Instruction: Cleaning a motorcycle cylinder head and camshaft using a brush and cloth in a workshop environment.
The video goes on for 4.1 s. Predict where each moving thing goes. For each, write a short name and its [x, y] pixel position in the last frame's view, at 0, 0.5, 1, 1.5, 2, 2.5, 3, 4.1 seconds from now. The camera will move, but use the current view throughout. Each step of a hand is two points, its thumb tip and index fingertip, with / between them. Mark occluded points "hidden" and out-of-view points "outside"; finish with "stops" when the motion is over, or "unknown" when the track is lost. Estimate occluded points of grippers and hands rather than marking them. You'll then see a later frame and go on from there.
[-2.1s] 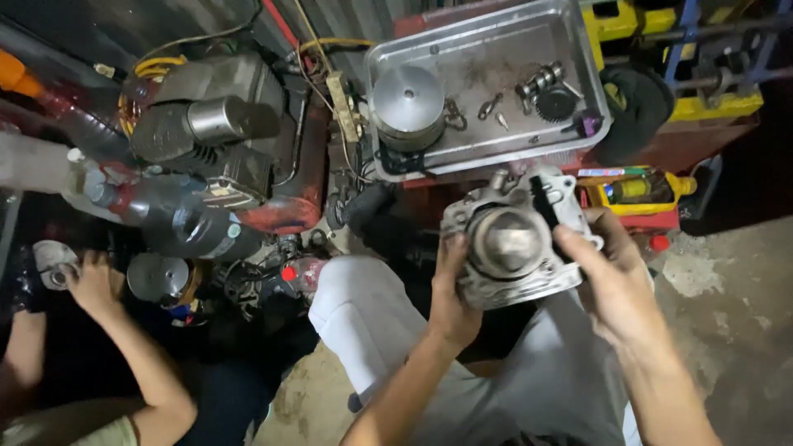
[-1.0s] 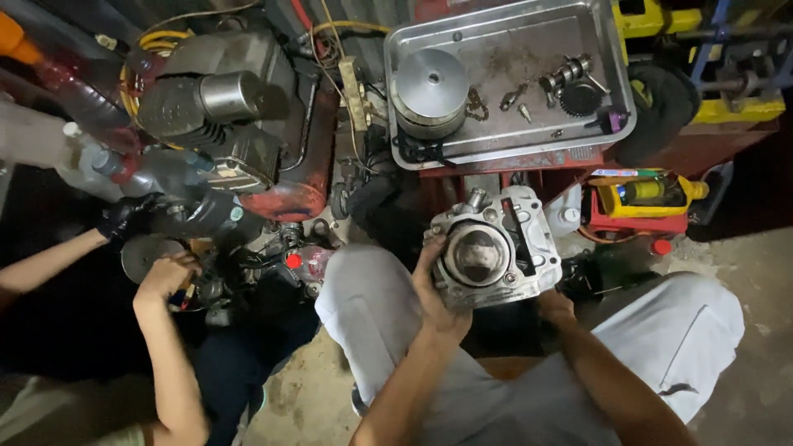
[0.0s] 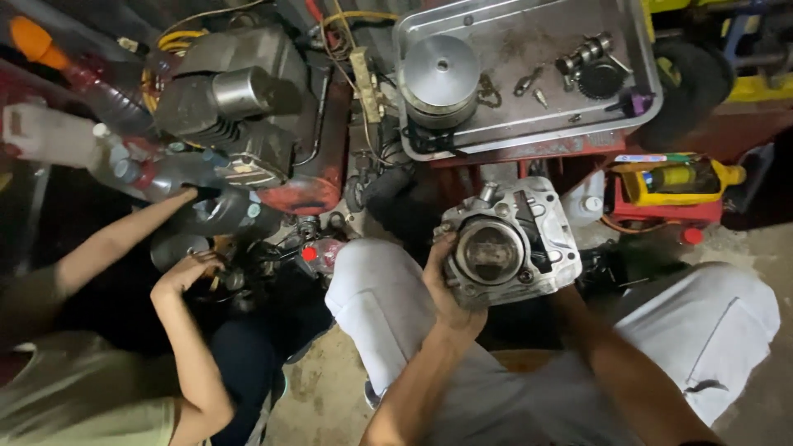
round metal piston: [489, 251] [484, 251] [486, 247] [484, 249] [497, 240] [497, 240] [506, 237] [494, 240]
wooden paintbrush with red tip: hidden hidden hidden [605, 260] [708, 189] [598, 198] [645, 180] [671, 252]
left hand: [445, 229]/[446, 256] [441, 228]/[444, 255] [438, 225]/[443, 250] [433, 230]/[448, 240] [449, 224]/[461, 212] [455, 227]/[475, 213] [465, 227]/[490, 209] [450, 229]/[471, 211]
right hand: [549, 295]/[550, 291] [545, 299]/[544, 289] [545, 286]/[544, 273] [602, 245]/[604, 240] [669, 199]/[724, 162] [560, 224]/[585, 191] [609, 175]/[653, 164] [616, 282]/[647, 263]

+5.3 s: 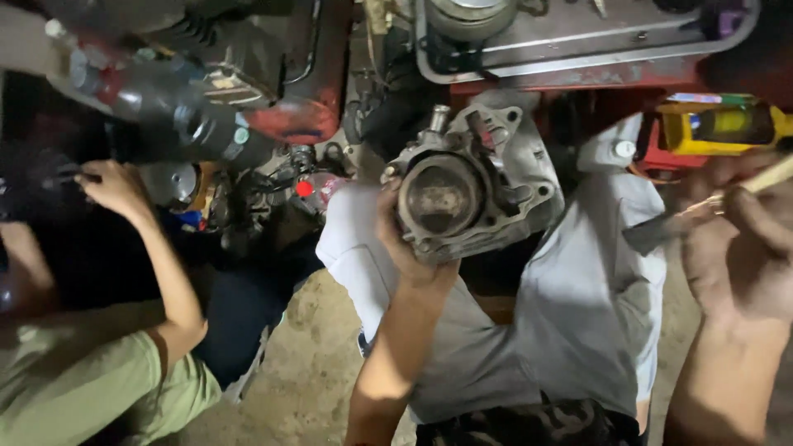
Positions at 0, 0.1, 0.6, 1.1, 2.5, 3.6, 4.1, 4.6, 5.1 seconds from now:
silver engine cylinder block: [472, 182] [484, 180] [522, 192] [539, 200] [523, 187] [529, 198] stops
round metal piston: [440, 198] [458, 194] [500, 201] [521, 213] [496, 192] [539, 208] [538, 210] [542, 205] [544, 196]
wooden paintbrush with red tip: [737, 196] [739, 192] [722, 105] [765, 54] [773, 163] [551, 204] [555, 206] [555, 202] [568, 180]
left hand: [391, 208]/[404, 185] [403, 193]/[415, 179] [447, 186]/[457, 175] [464, 193]/[482, 181] [450, 181]/[473, 165] [478, 187]/[496, 175] [476, 184]/[502, 174] [476, 185]/[501, 174] [481, 181]/[507, 164]
right hand: [740, 205]/[750, 157] [762, 193]/[757, 154] [666, 145]/[713, 100] [734, 66]/outside [694, 185]/[740, 159] [534, 238]/[568, 161] [539, 257]/[531, 173] [537, 249]/[542, 173] [541, 240]/[557, 142]

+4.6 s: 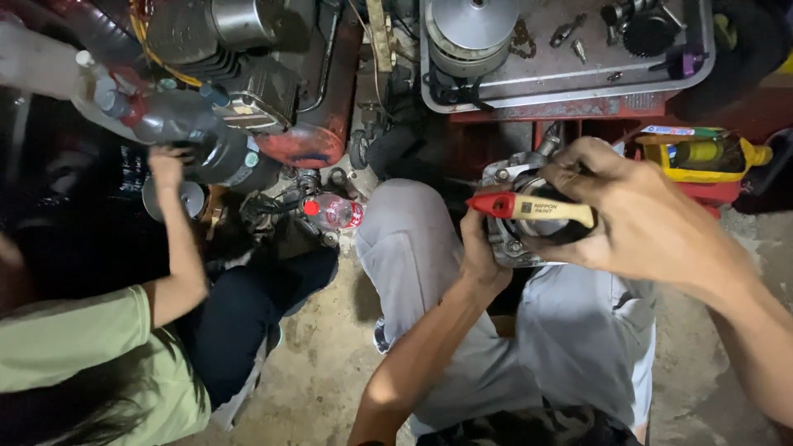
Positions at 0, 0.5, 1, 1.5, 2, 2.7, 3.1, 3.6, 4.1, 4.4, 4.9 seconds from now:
silver engine cylinder block: [530, 213] [528, 212] [556, 224] [568, 220] [574, 228] [574, 172] [603, 62] [634, 25] [626, 45] [618, 46] [618, 46]
round metal piston: [545, 217] [548, 207] [562, 206] [559, 199] [574, 184] [735, 224] [673, 279] [681, 294] [658, 277] [662, 269] [687, 191]
wooden paintbrush with red tip: [558, 211] [570, 191] [588, 184] [572, 212] [597, 205] outside [717, 286] [729, 300] [705, 278] [701, 268] [732, 193]
left hand: [485, 199]/[507, 191] [490, 194]/[513, 181] [500, 188]/[533, 172] [503, 183]/[534, 167] [502, 187]/[523, 173] [497, 159]/[524, 146] [526, 55]/[549, 39] outside/[569, 2] [572, 12]/[570, 27] [573, 44]/[553, 49] [703, 116]/[704, 94]
right hand: [541, 253]/[546, 185] [546, 243]/[560, 158] [584, 249]/[565, 189] [584, 244]/[528, 175] [618, 230]/[534, 164] [720, 256]/[777, 198] [650, 313]/[676, 269] [660, 327]/[685, 283] [639, 316]/[659, 270] [633, 304]/[665, 249] [651, 228]/[696, 182]

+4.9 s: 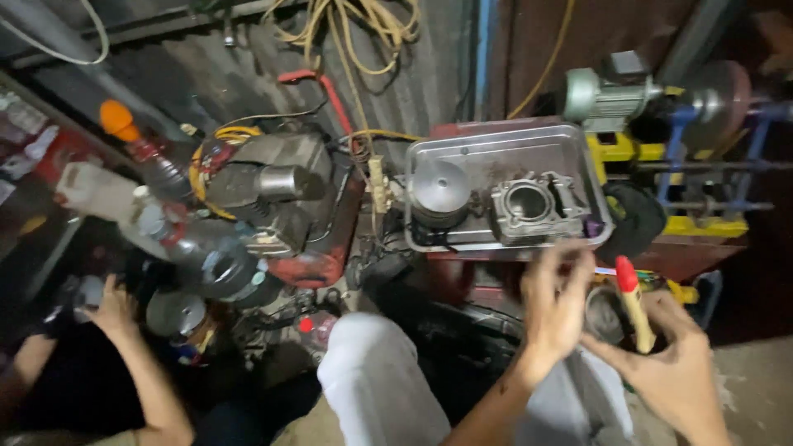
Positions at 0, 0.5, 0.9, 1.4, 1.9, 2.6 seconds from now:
round metal piston: [605, 313] [522, 310] [502, 312] [508, 298] [508, 299] [514, 313]
wooden paintbrush with red tip: [636, 315] [541, 307] [611, 284] [632, 257] [621, 276] [662, 292]
left hand: [587, 263]/[587, 246] [504, 282]/[529, 279] [474, 285]/[505, 284] [477, 279]/[506, 267] [477, 288]/[496, 263] [490, 287]/[508, 274]
right hand: [587, 345]/[609, 306] [510, 349]/[526, 279] [621, 284]/[581, 300] [567, 254]/[592, 244] [558, 289]/[577, 267] [636, 295]/[636, 284]

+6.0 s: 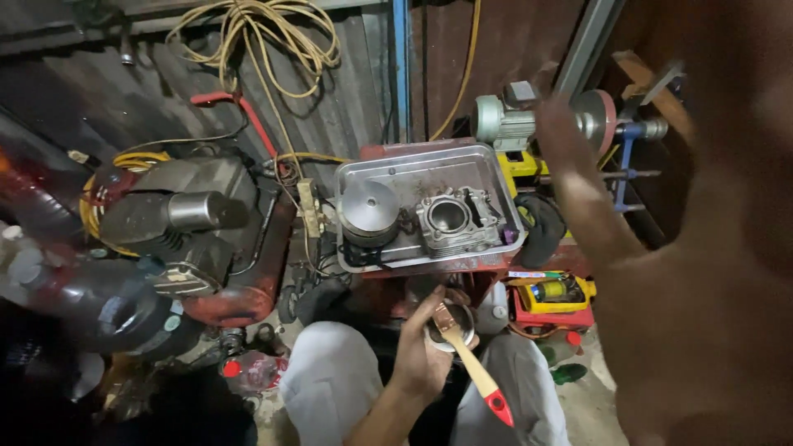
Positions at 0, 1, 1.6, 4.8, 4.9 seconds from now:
round metal piston: [449, 328] [461, 302] [450, 293] outside outside
wooden paintbrush with red tip: [468, 358] [578, 289] [572, 292] [514, 376] [505, 380]
left hand: [435, 292]/[459, 300] [435, 280]/[461, 263] [425, 287]/[441, 261] unknown

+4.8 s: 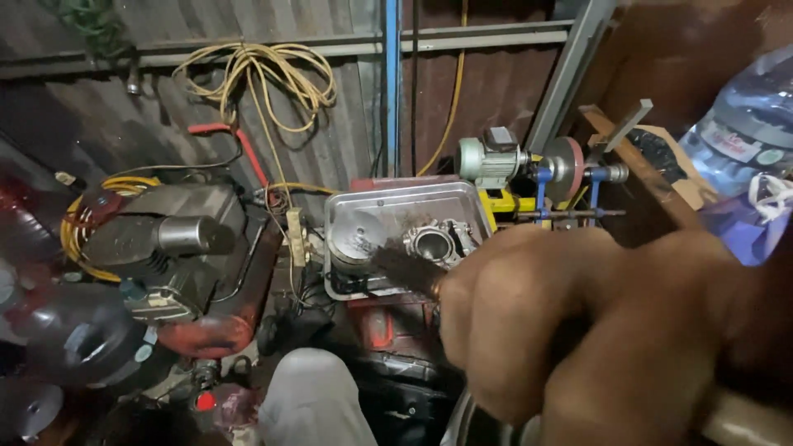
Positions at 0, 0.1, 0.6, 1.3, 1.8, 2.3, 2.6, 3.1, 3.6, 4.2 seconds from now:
round metal piston: [502, 427] [497, 435] outside [478, 329] [449, 321] [447, 312] [441, 304] [439, 303] [441, 311] [441, 316]
wooden paintbrush with red tip: [496, 316] [490, 322] [549, 342] [502, 293] [502, 327] [547, 317] [548, 321] [556, 302] [559, 304] [558, 294]
right hand: [698, 317]/[613, 414] [645, 347]/[589, 428] [549, 393]/[558, 430] [492, 302]/[484, 298] [497, 338]/[497, 333] [524, 316]/[528, 309] [529, 311]/[533, 313] [530, 298]/[534, 298] [528, 304]/[529, 300] [531, 292]/[533, 294]

